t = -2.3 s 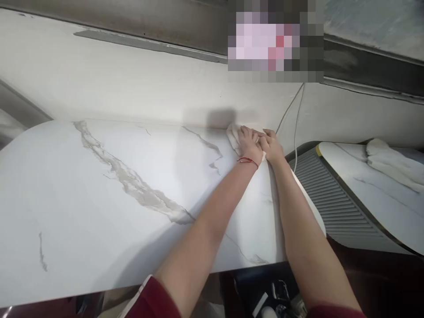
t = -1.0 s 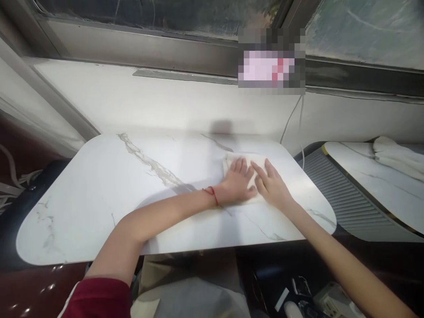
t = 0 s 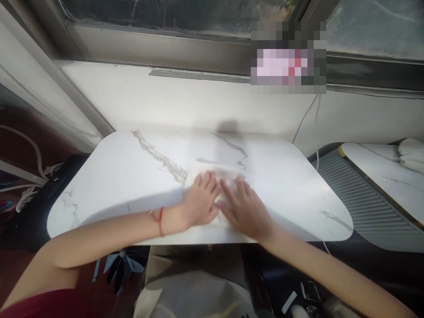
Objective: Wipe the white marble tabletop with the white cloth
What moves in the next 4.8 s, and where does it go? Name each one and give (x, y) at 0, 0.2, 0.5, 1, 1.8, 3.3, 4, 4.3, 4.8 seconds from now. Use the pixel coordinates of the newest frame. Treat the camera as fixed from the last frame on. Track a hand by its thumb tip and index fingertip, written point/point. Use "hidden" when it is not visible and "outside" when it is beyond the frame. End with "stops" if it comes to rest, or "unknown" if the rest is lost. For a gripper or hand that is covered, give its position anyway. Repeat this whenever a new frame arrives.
white folded cloth: (213, 192) (206, 214) (207, 170) (198, 143) (137, 209) (161, 142) (196, 219) (203, 198) (209, 144)
left hand: (216, 203)/(219, 183) (208, 224)/(211, 199) (201, 174)/(205, 159) (195, 143)/(196, 135) (125, 213)/(135, 197) (159, 144)/(160, 135) (190, 222)/(196, 204) (197, 197)/(202, 182) (208, 146)/(207, 137)
right hand: (217, 201)/(220, 180) (211, 221)/(213, 195) (206, 173)/(209, 158) (200, 143)/(200, 134) (146, 230)/(132, 213) (167, 149)/(161, 143) (198, 235)/(189, 215) (200, 209)/(199, 188) (211, 151)/(208, 141)

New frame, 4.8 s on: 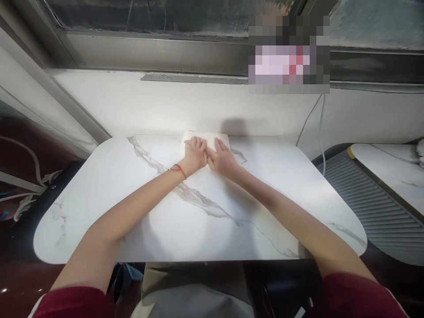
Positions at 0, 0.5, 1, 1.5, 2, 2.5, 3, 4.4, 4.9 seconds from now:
white folded cloth: (206, 148) (207, 142) (211, 171) (218, 217) (234, 154) (234, 146) (239, 165) (262, 150) (255, 149)
left hand: (205, 151)/(204, 141) (208, 142)/(207, 134) (213, 176)/(209, 164) (229, 217)/(229, 193) (240, 157)/(238, 143) (240, 147)/(239, 135) (248, 171)/(244, 154) (272, 159)/(268, 143) (266, 154)/(262, 139)
right hand: (209, 155)/(205, 145) (211, 147)/(207, 137) (218, 178)/(209, 165) (236, 217)/(231, 191) (242, 155)/(239, 141) (242, 145)/(240, 134) (250, 168)/(246, 153) (273, 153)/(270, 140) (268, 150)/(265, 137)

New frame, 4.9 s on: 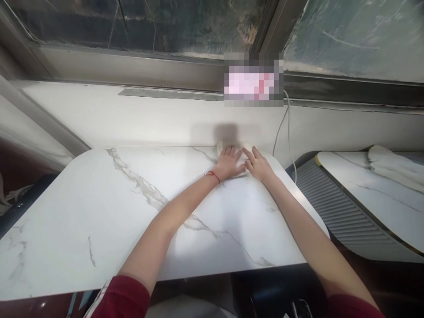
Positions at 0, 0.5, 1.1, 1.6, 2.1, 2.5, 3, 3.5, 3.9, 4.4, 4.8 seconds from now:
white folded cloth: (235, 159) (233, 167) (217, 222) (190, 167) (181, 161) (182, 176) (143, 245) (142, 172) (147, 156) (146, 153) (137, 180)
left hand: (244, 165)/(241, 151) (240, 177)/(236, 159) (228, 239)/(223, 207) (194, 176)/(193, 160) (186, 168)/(185, 153) (184, 187)/(186, 169) (131, 257)/(144, 228) (144, 178)/(147, 166) (147, 161)/(147, 150) (146, 159)/(147, 148) (139, 186)/(140, 171)
right hand: (247, 160)/(244, 148) (243, 169)/(240, 157) (234, 228)/(226, 205) (199, 170)/(198, 157) (193, 162)/(190, 151) (188, 182)/(192, 168) (149, 250)/(145, 224) (147, 180)/(149, 166) (151, 162)/(149, 150) (150, 160)/(150, 148) (147, 185)/(145, 171)

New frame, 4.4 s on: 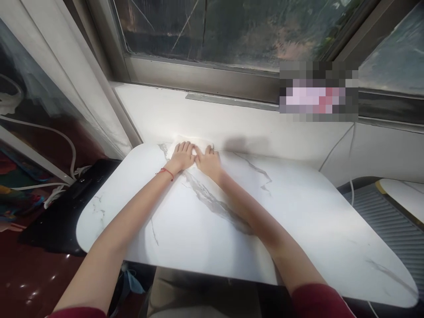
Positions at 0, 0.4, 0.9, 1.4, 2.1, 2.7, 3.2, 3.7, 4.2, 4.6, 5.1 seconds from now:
white folded cloth: (193, 150) (188, 173) (132, 236) (141, 180) (193, 152) (193, 156) (220, 244) (222, 199) (223, 162) (223, 156) (224, 159)
left hand: (192, 155)/(193, 146) (189, 179)/(188, 166) (129, 245)/(132, 222) (139, 183)/(144, 173) (197, 153)/(195, 148) (197, 157)/(195, 152) (224, 247)/(228, 222) (231, 207)/(228, 189) (228, 167)/(226, 155) (228, 160)/(227, 149) (228, 163)/(226, 153)
right hand: (197, 156)/(197, 146) (197, 179)/(195, 166) (142, 246)/(140, 219) (144, 189)/(147, 176) (201, 156)/(200, 149) (203, 161)/(201, 157) (235, 242)/(224, 219) (234, 202)/(231, 184) (231, 162)/(229, 152) (232, 156)/(229, 148) (233, 160)/(231, 152)

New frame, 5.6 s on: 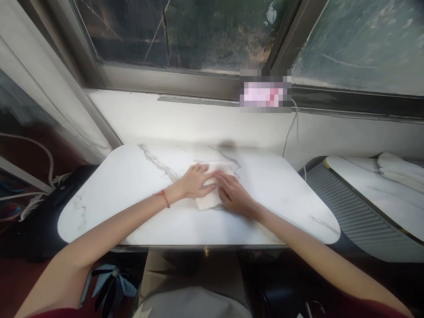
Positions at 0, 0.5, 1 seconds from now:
white folded cloth: (213, 184) (241, 218) (244, 190)
left hand: (214, 187)/(213, 179) (251, 229)/(254, 202) (254, 195)/(270, 186)
right hand: (221, 188)/(211, 174) (249, 221)/(242, 198) (248, 191)/(235, 182)

